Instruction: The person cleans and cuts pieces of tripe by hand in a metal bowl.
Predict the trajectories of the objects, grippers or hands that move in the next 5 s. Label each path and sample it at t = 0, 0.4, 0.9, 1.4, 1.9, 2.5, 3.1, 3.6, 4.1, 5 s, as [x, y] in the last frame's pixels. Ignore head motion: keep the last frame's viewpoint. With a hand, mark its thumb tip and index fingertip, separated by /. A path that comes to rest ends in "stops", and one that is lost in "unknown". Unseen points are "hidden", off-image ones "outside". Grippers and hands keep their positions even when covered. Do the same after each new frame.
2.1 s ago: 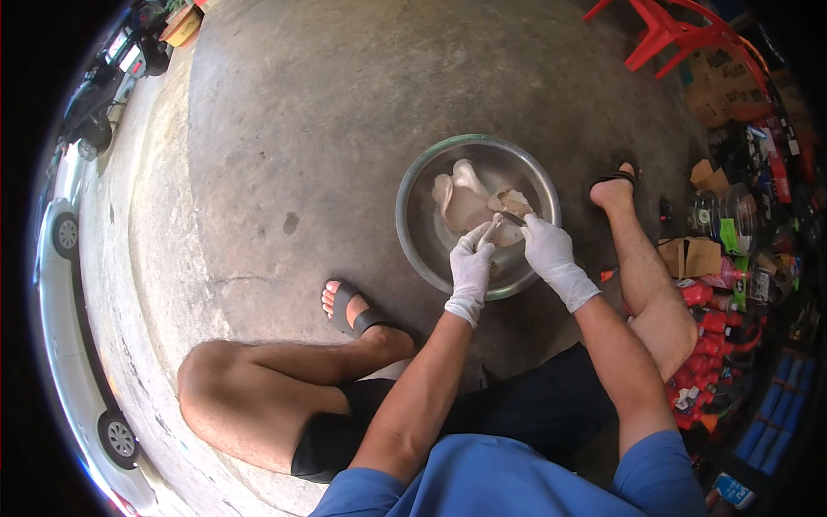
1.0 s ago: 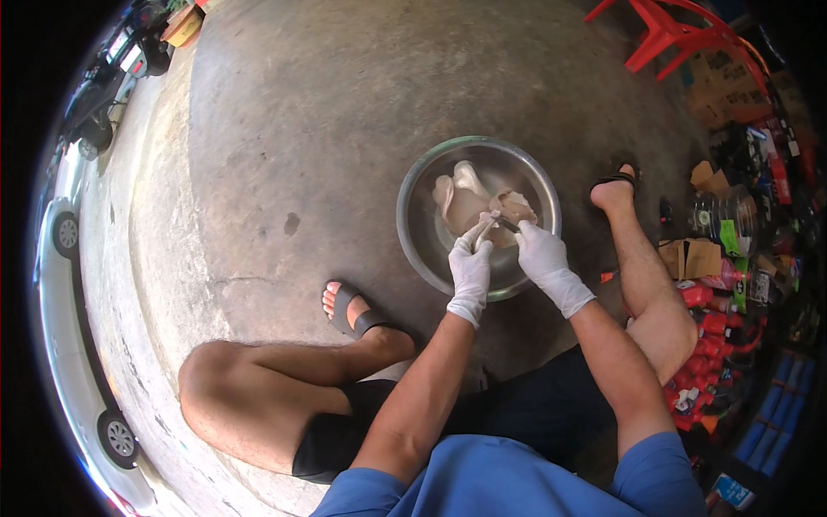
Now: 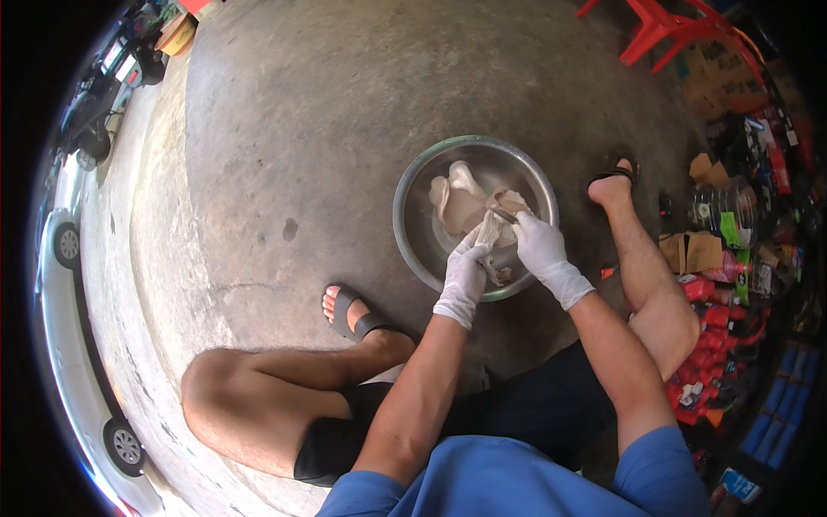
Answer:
small knife: [507, 216] [510, 221] [497, 231] [488, 239] [498, 230] [497, 230] [497, 221] [503, 229] [485, 233] [491, 228]
long pale strip of tripe: [488, 235] [485, 234] [487, 235] [486, 235] [491, 234] [485, 234] [467, 224] [464, 236] [476, 229] [480, 227]
left hand: [487, 247]/[490, 222] [485, 240]/[489, 221] [487, 239]/[491, 224] [477, 242]/[483, 225] [483, 244]/[488, 222] [481, 248]/[486, 222] [465, 237]/[458, 232] [465, 235]/[471, 234] [470, 234]/[474, 238] [476, 235]/[464, 248]
right hand: [517, 227]/[521, 224] [520, 227]/[525, 228] [509, 243]/[512, 240] [501, 246]/[505, 243] [509, 239]/[511, 236] [510, 236]/[513, 233] [509, 236]/[506, 225] [515, 240]/[516, 240] [498, 242]/[501, 239] [503, 237]/[504, 233]

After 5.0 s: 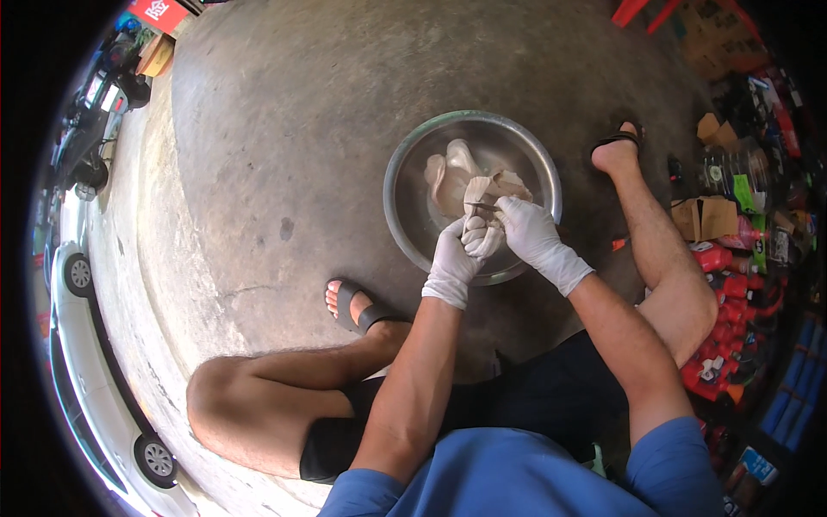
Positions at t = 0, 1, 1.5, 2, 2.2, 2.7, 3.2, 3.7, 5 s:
small knife: [487, 207] [493, 198] [482, 210] [490, 199] [480, 211] [499, 200] [470, 213] [479, 194] [487, 212]
left hand: [472, 216]/[460, 231] [463, 208]/[460, 233] [464, 210]/[453, 234] [468, 208]/[455, 234] [464, 209]/[453, 236] [468, 215]/[470, 209] [471, 225]/[477, 217] [482, 230]/[482, 210] [487, 226]/[491, 218]
right hand: [501, 215]/[502, 212] [504, 208]/[505, 205] [497, 214]/[499, 212] [504, 208]/[504, 205] [497, 213]/[498, 210] [516, 215]/[513, 211] [489, 220]/[488, 216] [483, 206]/[487, 214] [500, 217]/[504, 215]

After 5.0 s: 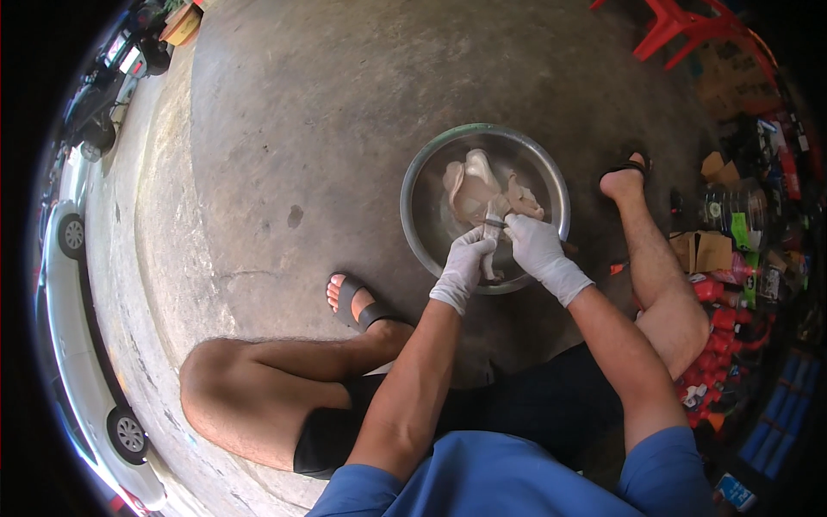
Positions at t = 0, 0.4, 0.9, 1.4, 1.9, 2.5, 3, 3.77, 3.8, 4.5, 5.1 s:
left hand: [495, 238]/[499, 230] [493, 249]/[500, 237] [486, 241]/[487, 223] [489, 240]/[490, 219] [486, 241]/[486, 217] [489, 244]/[488, 219] [485, 237]/[490, 218] [486, 237]/[491, 218] [485, 237]/[490, 219] [487, 235]/[494, 225] [484, 236]/[492, 232]

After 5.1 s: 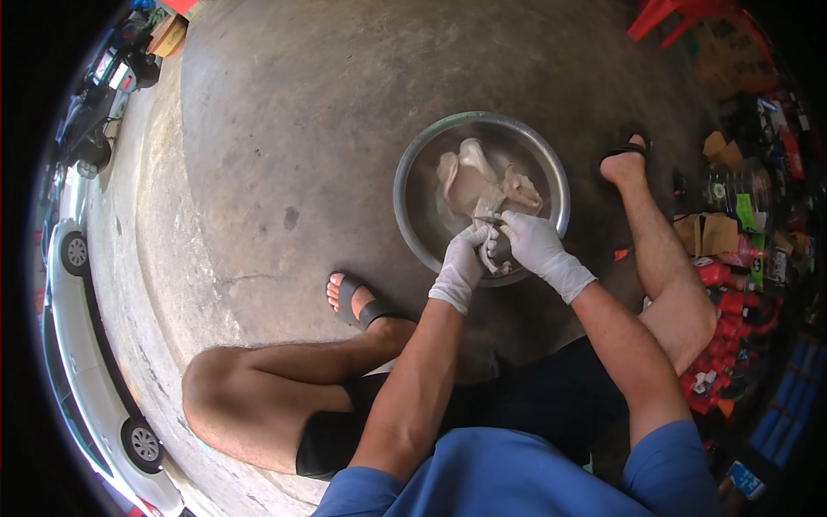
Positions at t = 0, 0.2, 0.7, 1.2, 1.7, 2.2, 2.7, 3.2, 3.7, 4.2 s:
left hand: [484, 227]/[492, 222] [485, 227]/[492, 222] [480, 227]/[487, 220] [477, 228]/[489, 221] [478, 230]/[473, 235] [478, 232]/[472, 241] [481, 231]/[482, 236] [480, 228]/[486, 220] stops
right hand: [505, 226]/[508, 224] [512, 221]/[516, 219] [504, 224]/[507, 222] [506, 224]/[507, 219] [506, 224]/[508, 221] [502, 228]/[506, 227] [511, 216]/[515, 216] [521, 221]/[520, 216] [519, 229]/[516, 225] [525, 221]/[521, 219]

